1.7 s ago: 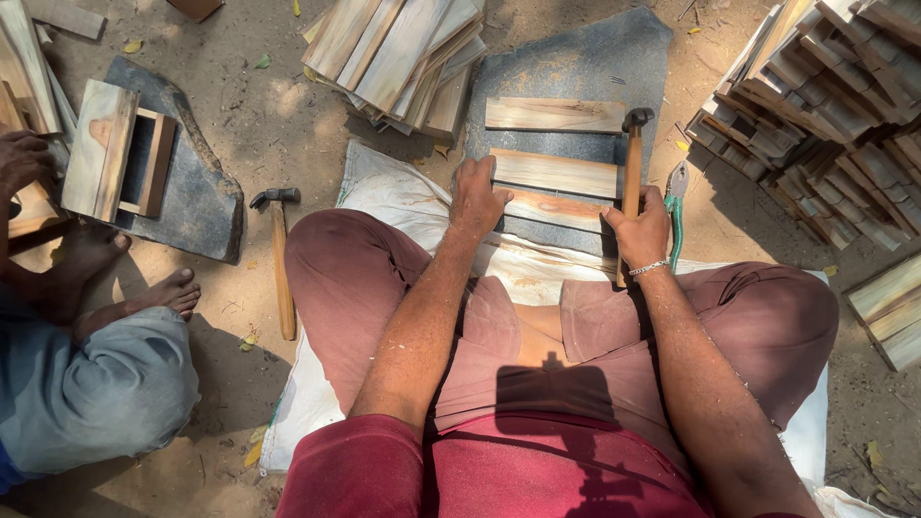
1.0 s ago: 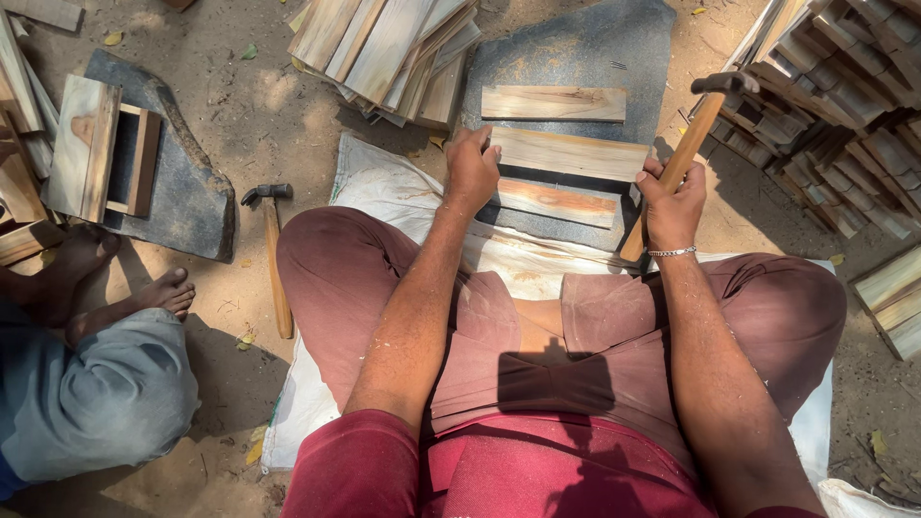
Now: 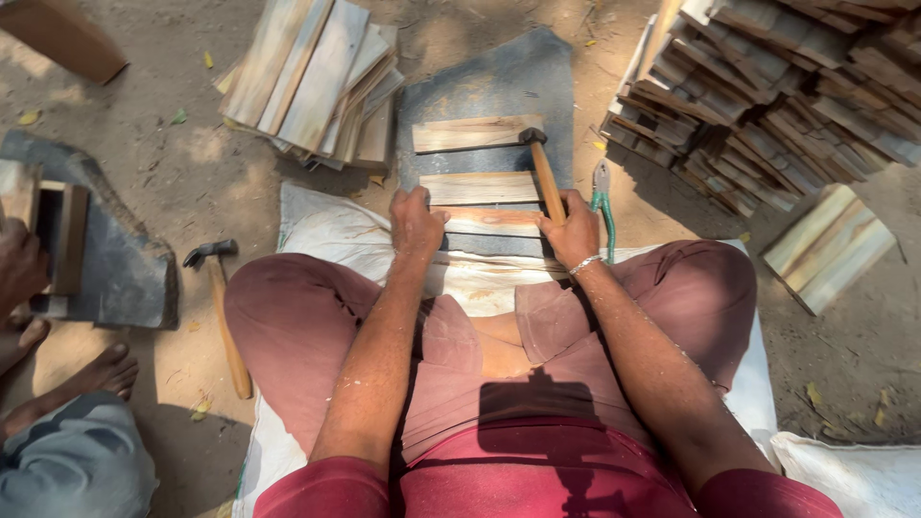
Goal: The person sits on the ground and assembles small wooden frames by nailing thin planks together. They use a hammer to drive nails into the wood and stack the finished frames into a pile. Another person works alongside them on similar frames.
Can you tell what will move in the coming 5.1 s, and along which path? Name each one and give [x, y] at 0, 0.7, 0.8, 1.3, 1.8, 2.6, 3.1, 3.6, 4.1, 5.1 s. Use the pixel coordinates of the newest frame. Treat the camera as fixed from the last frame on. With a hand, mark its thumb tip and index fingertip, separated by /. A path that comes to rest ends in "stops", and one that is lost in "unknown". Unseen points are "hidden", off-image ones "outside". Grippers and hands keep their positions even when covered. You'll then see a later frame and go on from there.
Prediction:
claw hammer with wooden handle: [548, 183] [565, 188] [573, 186] [600, 93] [558, 157] [543, 186] [590, 167] [530, 191] [558, 184] [622, 190]
pale plank with reddish streak: [489, 222] [505, 223] [508, 226] [505, 217] [496, 223] [487, 183] [502, 166] [497, 174] [478, 188] [504, 184]
pale wooden plank: [479, 189] [500, 189] [501, 191] [503, 184] [491, 190] [484, 170] [502, 156] [496, 165] [472, 166] [503, 174]
left hand: [448, 215]/[431, 195] [466, 214]/[447, 196] [475, 218]/[458, 196] [496, 234]/[493, 199] [485, 241]/[483, 210] [441, 192]/[447, 189] [454, 191]/[459, 183] [454, 195]/[460, 181] [443, 206]/[440, 189] [458, 204]/[463, 193]
right hand: [541, 218]/[559, 197] [555, 220]/[576, 199] [561, 213]/[581, 194] [586, 135]/[594, 126] [572, 187]/[571, 174] [544, 230]/[554, 182] [562, 216]/[577, 170] [553, 226]/[559, 171] [554, 227]/[575, 177] [587, 230]/[625, 186]

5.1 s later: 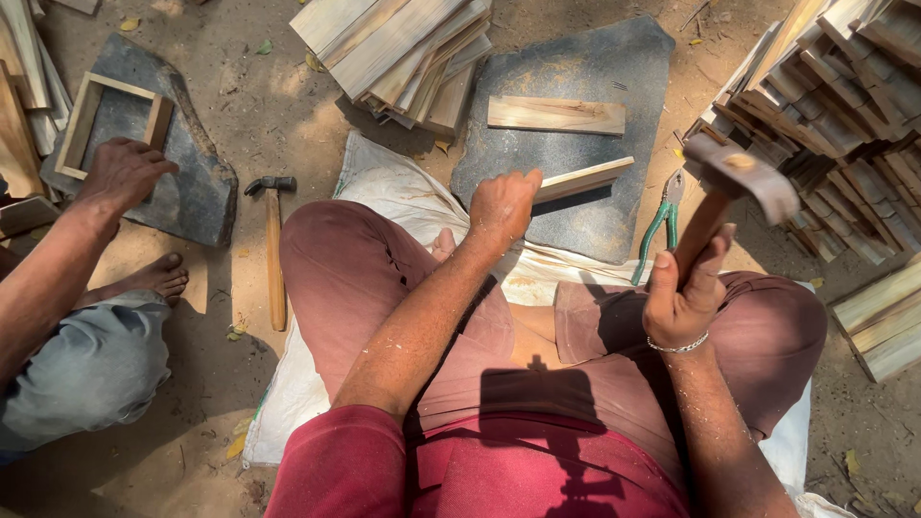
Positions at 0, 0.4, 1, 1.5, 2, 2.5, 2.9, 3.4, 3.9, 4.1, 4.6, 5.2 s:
claw hammer with wooden handle: [708, 219] [610, 218] [623, 223] [624, 219] [626, 218] [624, 219] [624, 217] [649, 232] [612, 224] [723, 235] [620, 214] [601, 216]
pale plank with reddish streak: [570, 187] [564, 195] [571, 200] [571, 200] [571, 200] [567, 199] [567, 199] [569, 202] [565, 202] [568, 200] [566, 205] [559, 200]
pale wooden plank: [570, 177] [564, 188] [572, 195] [572, 195] [572, 195] [567, 192] [568, 192] [569, 194] [565, 193] [568, 193] [566, 197] [559, 192]
left hand: [518, 200]/[526, 189] [521, 204]/[529, 194] [584, 129]/[579, 122] [614, 87]/[619, 84] [557, 140]/[557, 138] [564, 186]/[564, 184] [568, 189]/[566, 186] [569, 194]/[568, 189] [566, 192]/[566, 186] [566, 204]/[568, 172] [565, 201]/[562, 173] [562, 200]/[559, 172]
right hand: [658, 254]/[714, 216] [607, 261]/[629, 210] [613, 261]/[641, 215] [616, 262]/[644, 215] [617, 261]/[644, 213] [612, 260]/[640, 212] [613, 256]/[642, 211] [628, 265]/[663, 217] [620, 275]/[635, 223] [668, 272]/[730, 230] [635, 256]/[649, 201] [613, 268]/[624, 216]

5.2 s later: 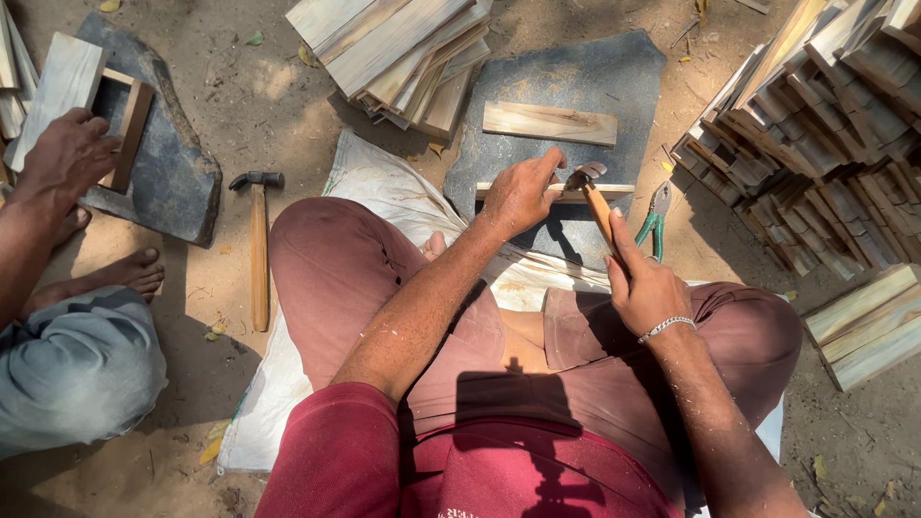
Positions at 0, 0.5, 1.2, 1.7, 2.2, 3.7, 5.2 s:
claw hammer with wooden handle: [602, 216] [596, 178] [637, 207] [625, 181] [630, 188] [701, 204] [721, 199]
pale plank with reddish streak: [558, 197] [553, 210] [564, 221] [552, 228] [553, 230] [573, 218] [577, 218]
pale wooden plank: [558, 189] [554, 181] [573, 194] [557, 201] [558, 203] [581, 201] [585, 205]
pale plank with brown grain and knot: [550, 122] [550, 122] [557, 133] [555, 163] [560, 167] [589, 177] [593, 191]
left hand: [562, 198]/[560, 169] [550, 209]/[547, 177] [564, 167]/[561, 132] [513, 188]/[503, 162] [513, 186]/[503, 161] [533, 183]/[519, 137] [521, 191]/[534, 182]
right hand: [611, 268]/[624, 216] [591, 217]/[611, 172] [610, 215]/[619, 213] [601, 208]/[626, 192] [605, 210]/[629, 198] [663, 207]/[669, 208] [691, 253]/[742, 202]

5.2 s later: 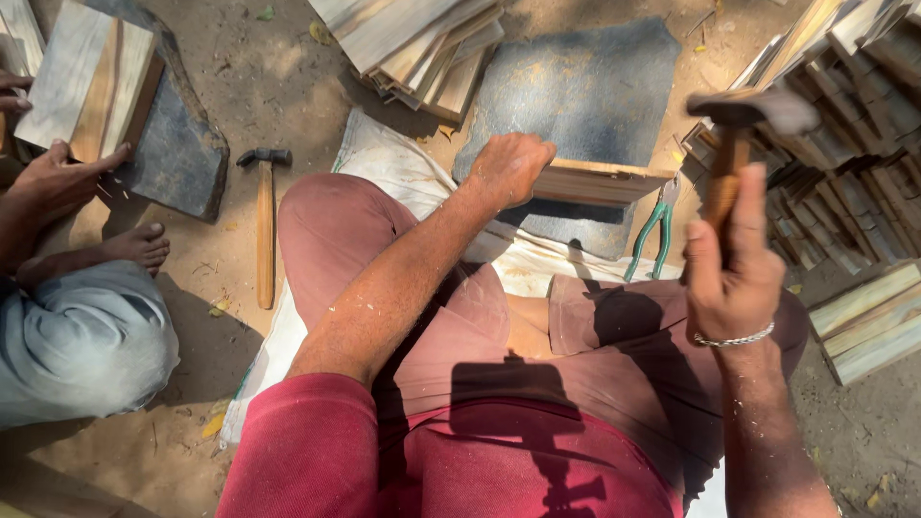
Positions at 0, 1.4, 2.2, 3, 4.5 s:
claw hammer with wooden handle: [727, 173] [587, 195] [624, 252] [685, 161] [569, 309]
pale plank with reddish streak: [578, 197] [551, 186] [561, 150] [592, 153] outside
pale wooden plank: [587, 184] [555, 153] [595, 136] [631, 138] outside
pale plank with brown grain and knot: [596, 171] [558, 121] [634, 121] [676, 114] outside
left hand: [523, 170]/[536, 161] [522, 196]/[538, 164] [582, 121]/[574, 69] [600, 147]/[592, 137] [571, 235]/[567, 226]
right hand: [695, 229]/[748, 176] [592, 228]/[613, 183] [610, 265]/[645, 220] [681, 207]/[730, 130] [873, 376]/[879, 366]

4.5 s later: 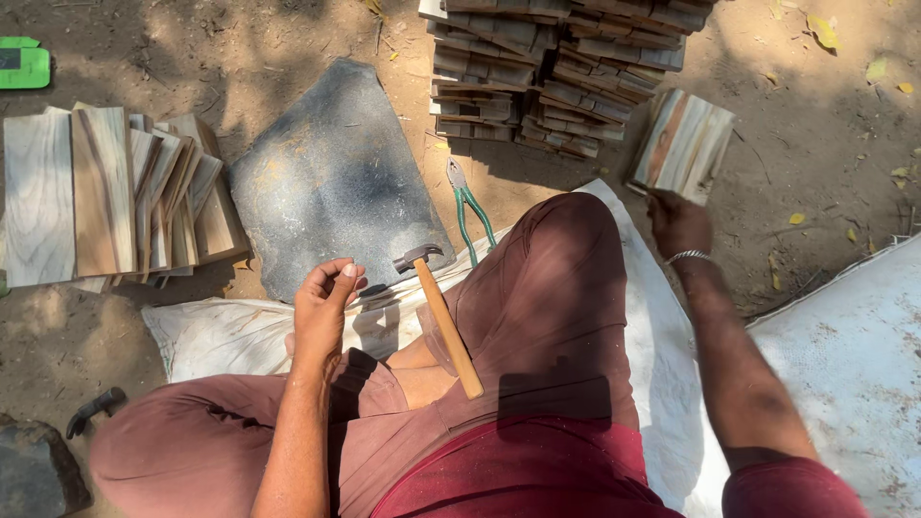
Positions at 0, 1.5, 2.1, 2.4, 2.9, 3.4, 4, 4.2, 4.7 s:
pale plank with reddish streak: [662, 138] hidden [603, 147] stops
pale wooden plank: [685, 145] hidden [615, 159] stops
pale plank with brown grain and knot: [709, 154] hidden [630, 172] stops
wide grey-white plank: [39, 199] [26, 201] [290, 197] [281, 190] [310, 174] [305, 195] [296, 188] stops
orange-brown and cream plank: [104, 190] [99, 165] [341, 197] [331, 202] [333, 195] [325, 233] [318, 220] stops
left hand: [350, 264]/[351, 258] [34, 240]/[34, 240] [289, 234]/[260, 222] [310, 215]/[264, 187] [331, 202]/[308, 159] [292, 250]/[260, 224] [289, 240]/[254, 228] stops
right hand: [653, 195]/[653, 185] [162, 207]/[161, 202] [359, 235]/[371, 211] [340, 249]/[350, 224] [310, 247]/[327, 204] [365, 232]/[366, 189] [362, 219]/[363, 175] [362, 220]/[361, 175] [366, 196]/[364, 175]

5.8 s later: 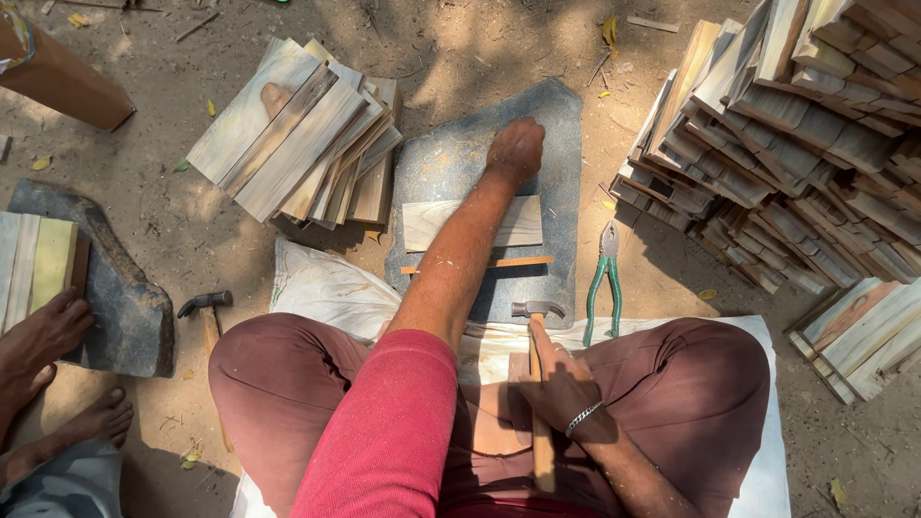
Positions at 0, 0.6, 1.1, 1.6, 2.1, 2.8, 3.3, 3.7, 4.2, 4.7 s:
claw hammer with wooden handle: [541, 381] [590, 346] [551, 326] [554, 325] [522, 318] [525, 318] [526, 307] [545, 317] [519, 314] [514, 308]
orange-brown and cream plank: [482, 265] [482, 265] [488, 276] [488, 277] [484, 271] [485, 274] [482, 267] [493, 289] stops
left hand: [528, 146]/[534, 146] [472, 249]/[475, 249] [486, 269]/[485, 270] [486, 269]/[484, 271] [488, 271]/[486, 270] [484, 270]/[484, 267] [480, 269]/[474, 246] [486, 283]/[479, 257] [490, 292]/[478, 275] [492, 293]/[487, 288]
right hand: [520, 382]/[542, 318] [575, 365]/[583, 336] [552, 348]/[568, 329] [551, 345]/[567, 327] [538, 342]/[560, 342] [543, 339]/[564, 341] [536, 330]/[553, 324] [542, 333]/[556, 316] [521, 327]/[537, 279] [526, 328]/[540, 281]

